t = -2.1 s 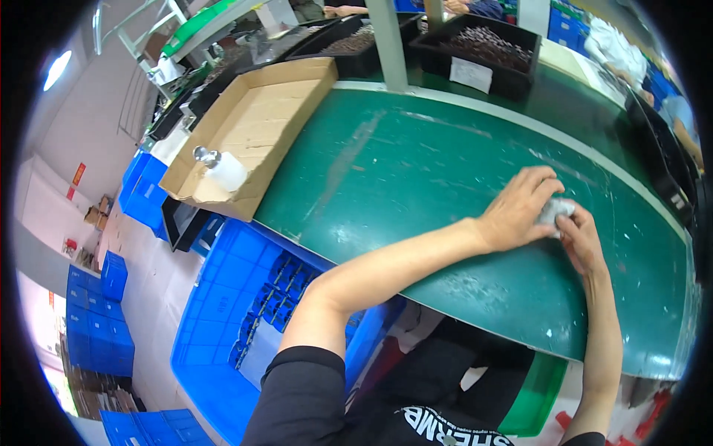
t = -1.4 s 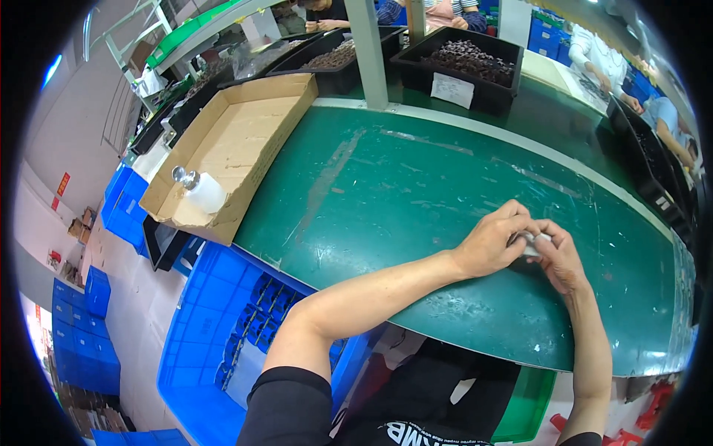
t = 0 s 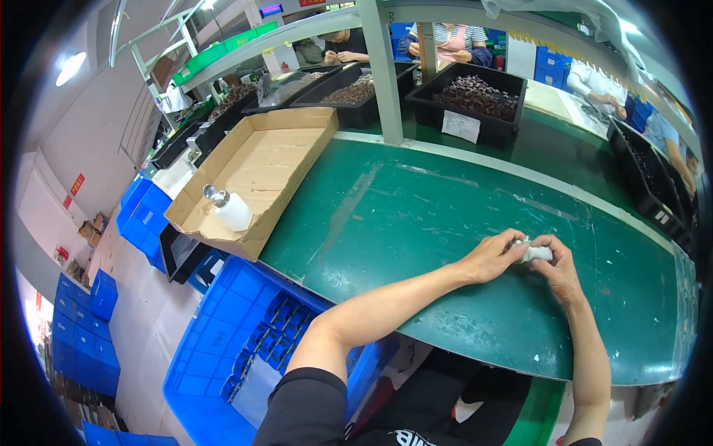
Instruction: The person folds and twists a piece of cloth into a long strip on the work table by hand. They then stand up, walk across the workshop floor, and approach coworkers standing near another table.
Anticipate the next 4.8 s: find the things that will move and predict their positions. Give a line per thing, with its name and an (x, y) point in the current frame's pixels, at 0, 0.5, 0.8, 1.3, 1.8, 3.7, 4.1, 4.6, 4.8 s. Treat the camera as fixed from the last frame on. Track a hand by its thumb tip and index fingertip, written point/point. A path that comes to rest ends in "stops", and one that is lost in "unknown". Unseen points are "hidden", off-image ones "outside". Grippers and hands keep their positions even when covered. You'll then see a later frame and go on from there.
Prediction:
white cloth: (537, 253) (532, 252) (535, 253) (536, 246) (535, 228) (520, 241) (531, 236) (528, 227) (528, 222)
left hand: (525, 252)/(522, 238) (522, 253)/(520, 243) (521, 252)/(519, 244) (516, 243)/(511, 241) (504, 214)/(501, 220) (477, 224)/(477, 210) (482, 207)/(480, 204) (480, 205)/(478, 196) (480, 201)/(475, 197)
right hand: (533, 262)/(532, 246) (530, 261)/(529, 240) (532, 258)/(531, 250) (537, 257)/(533, 244) (556, 232)/(549, 229) (551, 258)/(555, 231) (564, 234)/(568, 214) (571, 227)/(570, 218) (569, 228)/(568, 219)

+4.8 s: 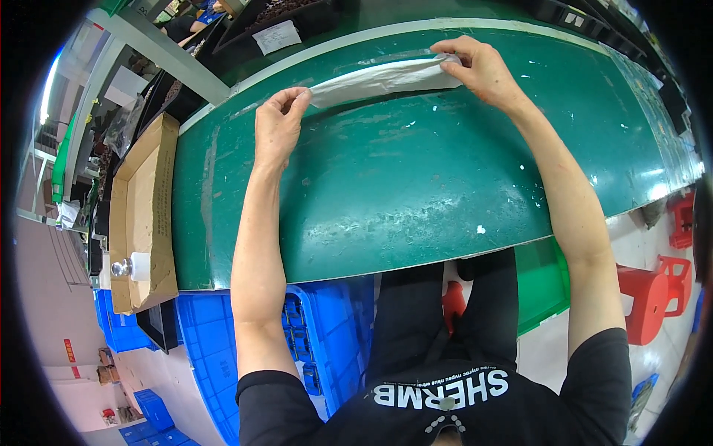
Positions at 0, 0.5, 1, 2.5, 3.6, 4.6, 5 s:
white cloth: (384, 80) (384, 82) (387, 105) (393, 106) (393, 115) (389, 117) (382, 109)
left hand: (310, 95)/(308, 93) (295, 85)/(308, 93) (324, 106)/(314, 108) (366, 118)/(367, 111) (377, 115)/(361, 103) (382, 122)/(368, 83) (379, 117)/(367, 94)
right hand: (444, 60)/(438, 51) (443, 53)/(444, 64) (438, 83)/(438, 73) (415, 83)/(406, 68) (412, 114)/(404, 99) (411, 115)/(396, 85) (394, 125)/(388, 74)

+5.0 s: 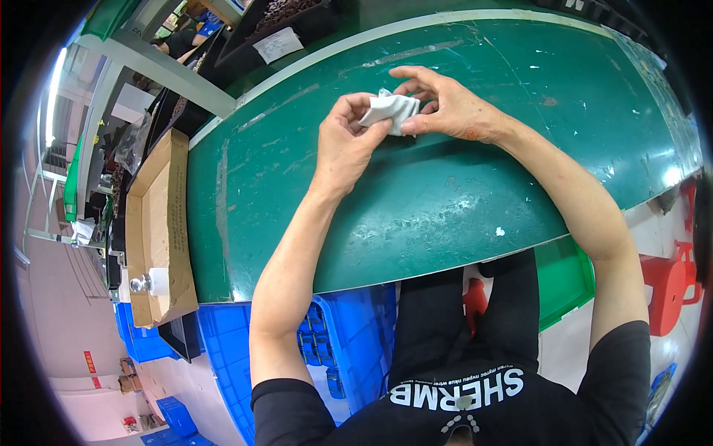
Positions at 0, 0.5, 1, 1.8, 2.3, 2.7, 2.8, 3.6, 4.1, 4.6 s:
white cloth: (391, 111) (401, 112) (399, 113) (393, 123) (395, 114) (393, 128) (392, 125) (403, 143) (418, 109) (421, 108)
left hand: (389, 121)/(374, 98) (396, 131)/(377, 97) (375, 110)/(378, 102) (381, 115)/(385, 116) (378, 132)/(371, 107) (384, 137)/(377, 118) (377, 134)/(374, 123) (382, 158)/(383, 146) (394, 174)/(397, 157) (395, 167)/(398, 150)
right hand: (405, 128)/(394, 75) (409, 122)/(393, 91) (408, 109)/(394, 85) (403, 100)/(396, 99) (395, 116)/(396, 104) (398, 124)/(396, 116) (398, 111)/(397, 112) (410, 130)/(407, 116) (427, 63)/(429, 64) (435, 57)/(438, 60)

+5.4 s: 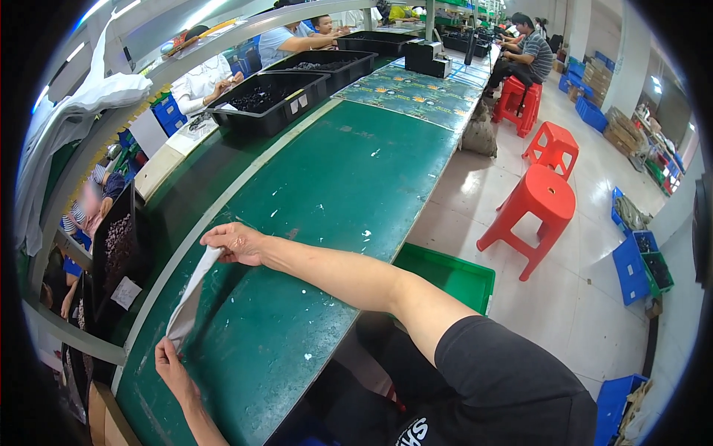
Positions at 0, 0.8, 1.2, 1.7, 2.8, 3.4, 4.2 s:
white cloth: (192, 297) (190, 301) (189, 309) (191, 308) (192, 308) (193, 308) (190, 314)
left hand: (165, 341)/(173, 343) (156, 342)/(160, 340) (149, 342)/(161, 353) (146, 345)/(160, 357) (142, 347)/(157, 358) (145, 347)/(155, 351) (139, 349)/(153, 360)
right hand: (204, 242)/(205, 243) (210, 255)/(211, 256) (212, 268)/(210, 265) (213, 258)/(213, 259) (213, 261)/(219, 261) (215, 267)/(223, 264) (214, 254)/(229, 264)

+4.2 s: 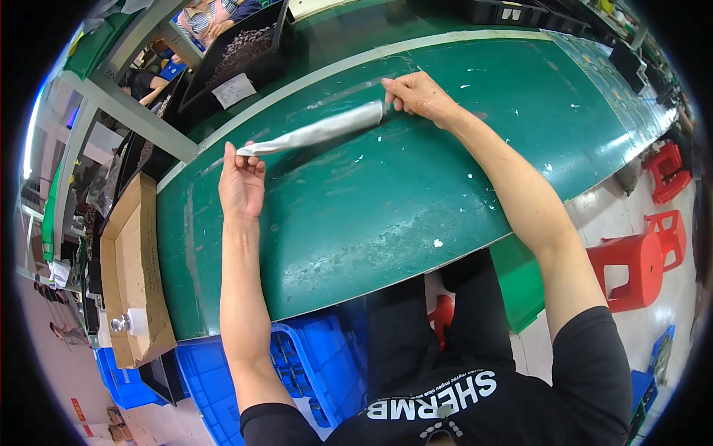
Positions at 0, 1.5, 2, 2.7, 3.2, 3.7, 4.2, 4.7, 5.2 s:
left hand: (226, 144)/(237, 162) (224, 149)/(234, 161) (223, 149)/(228, 154) (256, 146)/(260, 143) (248, 141)/(254, 158) (238, 140)/(247, 162) (221, 148)/(231, 152) (237, 145)/(240, 137) (237, 142)/(243, 155)
right hand: (383, 86)/(393, 104) (385, 79)/(390, 101) (379, 93)/(381, 104) (389, 87)/(391, 87) (390, 87)/(387, 84) (386, 83)/(391, 95) (386, 91)/(386, 95) (393, 100)/(387, 97) (395, 90)/(394, 91)

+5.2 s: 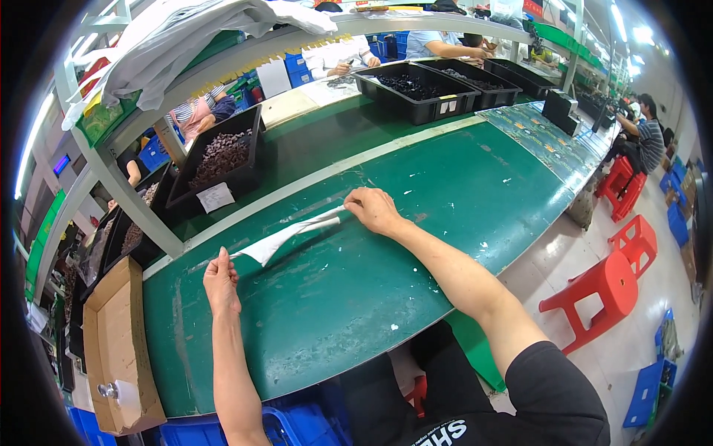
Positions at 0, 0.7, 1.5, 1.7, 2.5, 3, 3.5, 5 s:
white cloth: (286, 234) (281, 239) (288, 233) (285, 232) (289, 232) (290, 236) (299, 227) (290, 239)
left hand: (224, 249)/(229, 260) (212, 250)/(220, 258) (220, 252)/(221, 246) (222, 249)/(223, 246) (229, 242)/(229, 261) (220, 241)/(226, 255) (239, 247)/(242, 247) (227, 254)/(228, 249)
right hand: (352, 204)/(351, 204) (343, 200)/(353, 211) (344, 211)/(346, 213) (349, 209)/(350, 209) (357, 201)/(362, 201) (348, 203)/(357, 207) (356, 185)/(358, 199) (343, 211)/(343, 212)

